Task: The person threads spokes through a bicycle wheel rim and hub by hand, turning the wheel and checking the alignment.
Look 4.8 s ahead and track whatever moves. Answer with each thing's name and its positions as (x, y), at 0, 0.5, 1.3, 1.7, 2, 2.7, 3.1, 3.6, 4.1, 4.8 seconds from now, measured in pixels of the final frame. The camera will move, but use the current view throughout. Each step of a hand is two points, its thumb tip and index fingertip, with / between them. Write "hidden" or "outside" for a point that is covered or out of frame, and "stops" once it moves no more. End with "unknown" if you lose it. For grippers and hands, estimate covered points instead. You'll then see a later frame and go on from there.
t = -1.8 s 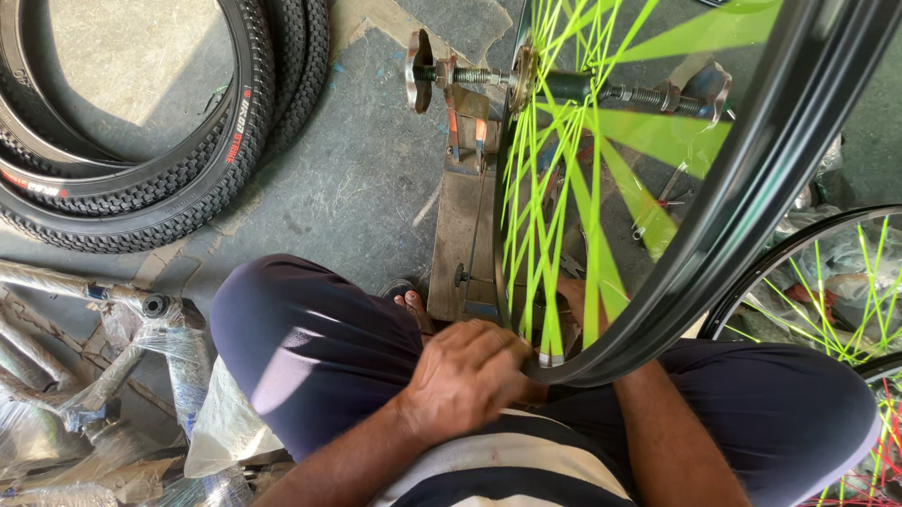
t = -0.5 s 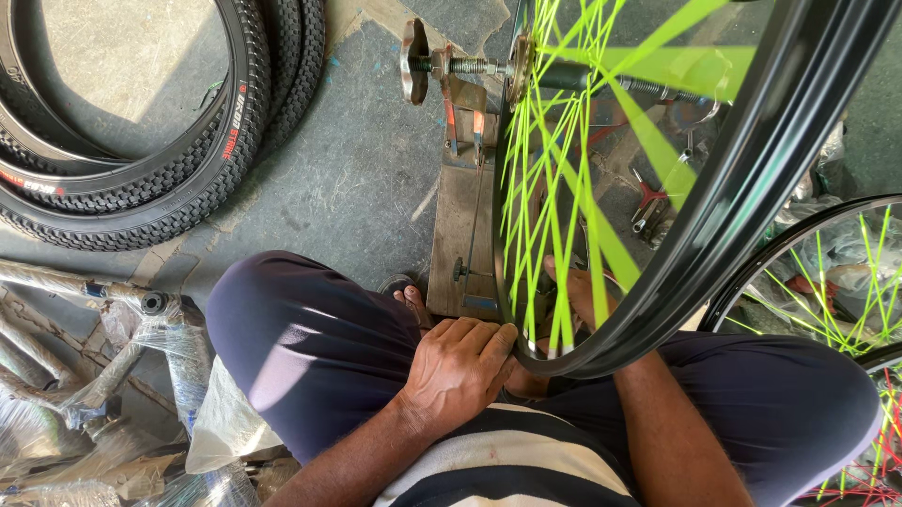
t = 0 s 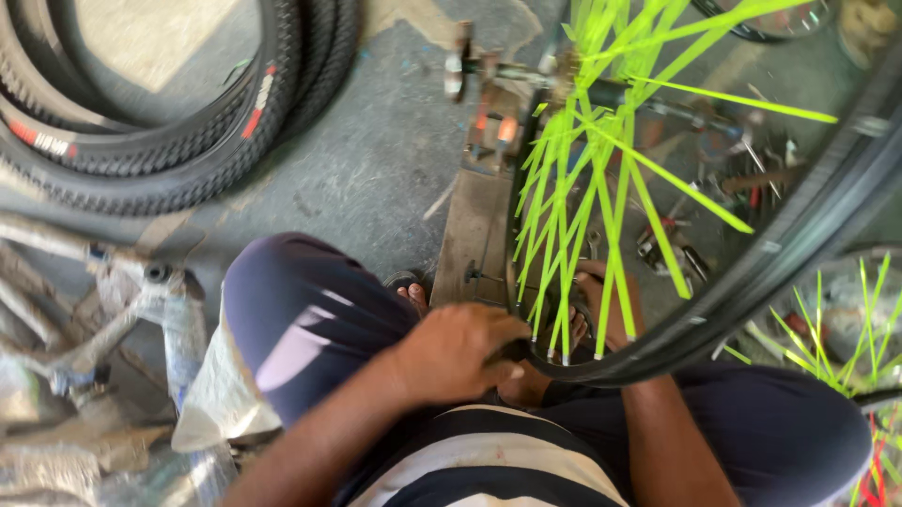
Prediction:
black bicycle wheel with neon green spokes: (603, 93) (628, 87) (615, 81) (605, 81) (603, 88) (601, 88) (608, 84) (609, 83) (599, 94) (618, 84)
small round metal spoke wrench: hidden (549, 286) (541, 303) (545, 307) (548, 309) (557, 316) (531, 285) (549, 302) (562, 330) (555, 307)
left hand: (513, 372)/(519, 332) (547, 250)/(541, 231) (547, 293)/(558, 275) (563, 311)/(543, 269) (562, 314)/(562, 310) (556, 333)/(575, 311) (547, 302)/(537, 274) (560, 318)/(561, 303) (550, 338)/(588, 319) (561, 277)/(539, 226)
right hand: (580, 275)/(575, 264) (551, 291)/(546, 269) (554, 313)/(554, 282) (541, 340)/(551, 326) (552, 360)/(547, 352) (563, 363)/(577, 344) (564, 361)/(575, 341) (563, 358)/(573, 337) (584, 372)/(593, 350) (535, 294)/(533, 283)

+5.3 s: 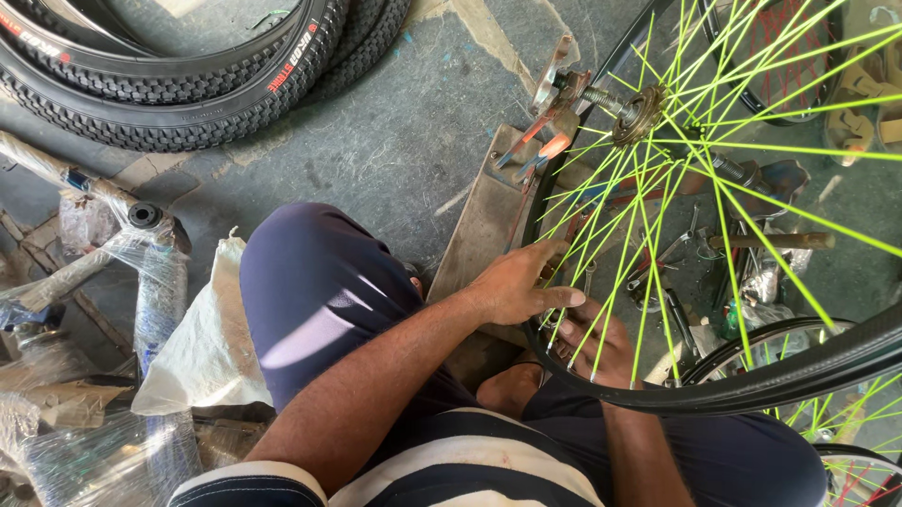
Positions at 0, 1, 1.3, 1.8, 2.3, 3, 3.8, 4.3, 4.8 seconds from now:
black bicycle wheel with neon green spokes: (672, 135) (666, 135) (669, 140) (673, 145) (682, 148) (664, 140) (711, 144) (664, 138) (664, 137)
small round metal spoke wrench: (554, 320) (573, 352) (551, 337) (574, 318) (595, 301) (584, 299) (576, 296) hidden hidden
left hand: (581, 301)/(561, 243) (607, 316)/(586, 273) (595, 312)/(571, 255) (594, 295)/(572, 244) (547, 392)/(563, 366) (527, 377)/(539, 344) (610, 427)/(606, 378) (527, 375)/(539, 343) (528, 372)/(538, 341)
right hand: (563, 322)/(552, 305) (593, 362)/(571, 319) (548, 342)/(549, 318) (561, 312)/(556, 297) (586, 303)/(587, 292) (582, 302)/(582, 287) (574, 296)/(578, 285) stops

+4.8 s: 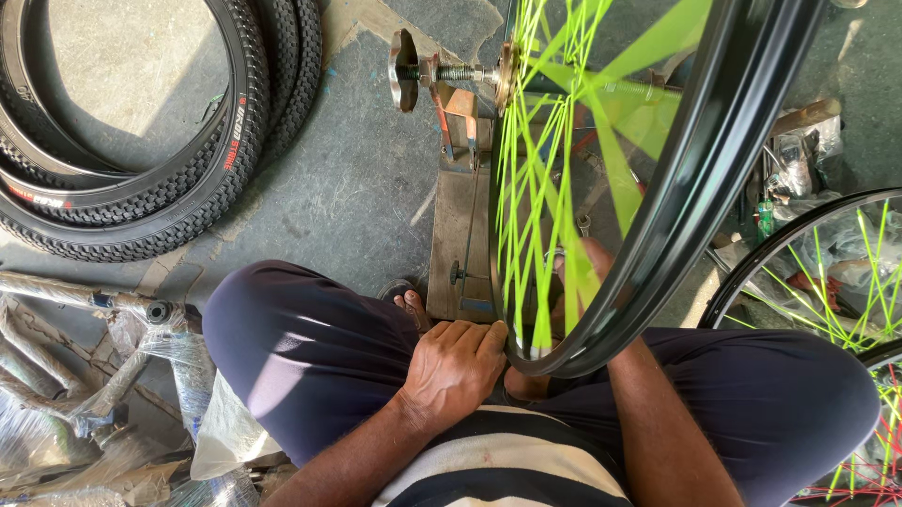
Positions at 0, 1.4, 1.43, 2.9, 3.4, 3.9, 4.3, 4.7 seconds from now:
black bicycle wheel with neon green spokes: (550, 80) (553, 80) (552, 80) (553, 78) (552, 76) (550, 82) (541, 85) (571, 82)
left hand: (502, 355)/(500, 323) (503, 362)/(500, 327) (505, 363)/(501, 327) (504, 354)/(501, 318) (505, 357)/(501, 322) (507, 367)/(504, 334) (502, 373)/(503, 341) (497, 234)/(493, 233)
right hand: (557, 260)/(560, 247) (556, 260)/(553, 277) (557, 260)/(553, 275) (555, 266)/(557, 260) (544, 284)/(548, 262) (562, 260)/(554, 277) (571, 260)/(563, 256) (531, 279)/(529, 257)

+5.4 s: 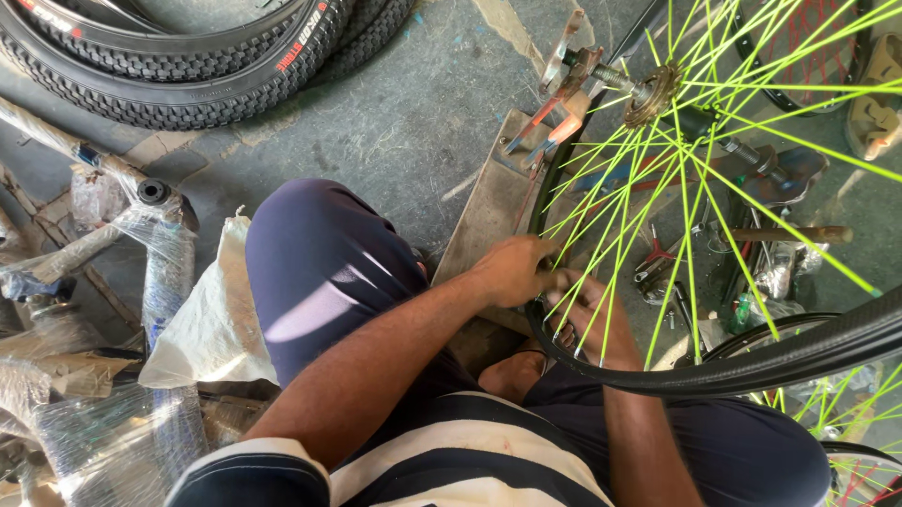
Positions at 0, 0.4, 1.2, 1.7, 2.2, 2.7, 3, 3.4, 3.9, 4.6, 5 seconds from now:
black bicycle wheel with neon green spokes: (688, 118) (683, 112) (661, 124) (665, 133) (657, 125) (719, 117) (671, 119) (673, 114) (671, 112) (690, 116) (683, 106)
small round metal spoke wrench: (561, 324) (560, 327) (558, 337) (550, 335) (532, 306) (575, 276) hidden hidden hidden (595, 272) (591, 269)
left hand: (557, 282)/(553, 259) (556, 285)/(549, 261) (549, 330)/(578, 320) (537, 337)/(563, 319) (524, 303)/(544, 279) (640, 414)/(630, 358) (520, 354)/(531, 331) (526, 356)/(537, 322) (525, 357)/(536, 321) (552, 382)/(556, 342) (541, 374)/(547, 339)
right hand: (553, 292)/(548, 279) (535, 336)/(549, 317) (554, 378)/(564, 355) (553, 361)/(566, 353) (536, 312)/(533, 286) (568, 289)/(578, 269) (580, 282)/(590, 265) (587, 281)/(588, 262) (578, 282)/(589, 268) (581, 279)/(595, 261) (578, 280)/(597, 262)

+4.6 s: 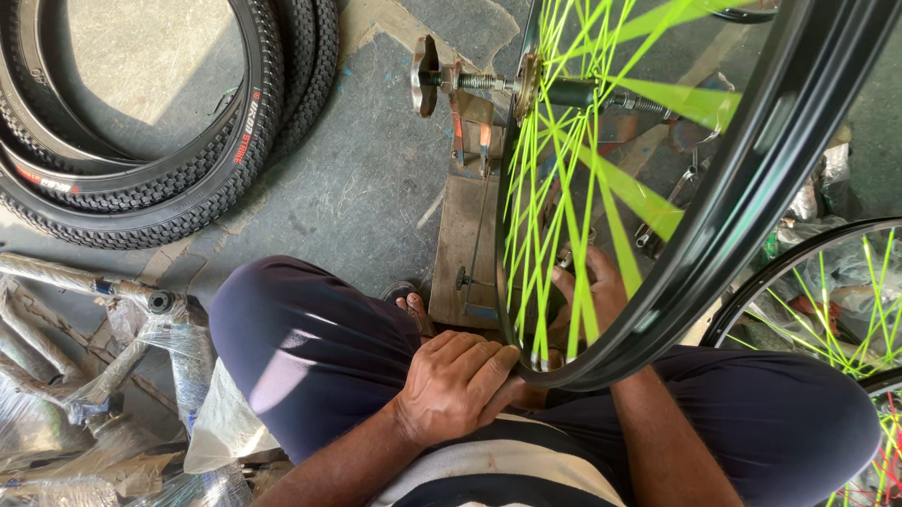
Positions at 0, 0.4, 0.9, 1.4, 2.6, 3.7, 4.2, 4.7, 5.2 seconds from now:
small round metal spoke wrench: (564, 258) (562, 254) (525, 276) (524, 289) (516, 298) hidden hidden hidden hidden
left hand: (523, 386)/(513, 347) (514, 380)/(506, 346) (515, 359)/(510, 324) (539, 258)/(526, 225) (542, 264)/(527, 227) (539, 267)/(520, 238) (538, 262)/(524, 236) stops
right hand: (551, 269)/(562, 246) (551, 270)/(568, 246) (529, 291)/(524, 262) (523, 292)/(520, 276) (500, 302)/(498, 273) (535, 288)/(535, 264) (524, 282)/(529, 270) (515, 290)/(518, 269) (505, 288)/(508, 275)

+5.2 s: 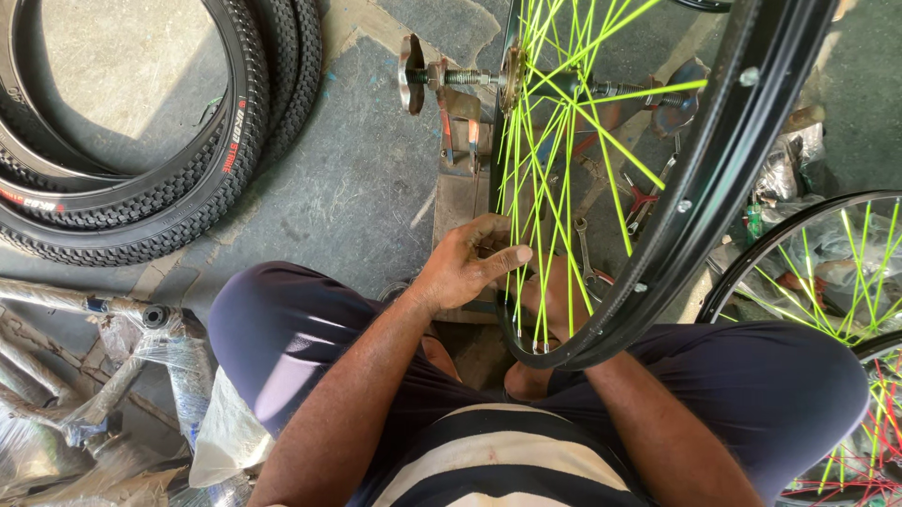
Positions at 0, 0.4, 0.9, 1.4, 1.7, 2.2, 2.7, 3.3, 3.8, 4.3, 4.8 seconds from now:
left hand: (527, 251)/(515, 232) (523, 254)/(507, 222) (545, 378)/(536, 337) (504, 349)/(502, 318) (507, 349)/(503, 319) (507, 350)/(505, 319) (508, 352)/(505, 319) (529, 373)/(516, 327) (522, 370)/(516, 329) (517, 363)/(514, 330) (520, 372)/(512, 339)
right hand: (498, 281)/(501, 269) (511, 284)/(510, 261) (538, 246)/(533, 230) (542, 252)/(545, 227) (547, 248)/(548, 221) (549, 246)/(544, 226) (553, 244)/(550, 223) (556, 252)/(553, 229) (559, 251)/(553, 228) (549, 242)/(546, 225) (549, 252)/(546, 230)

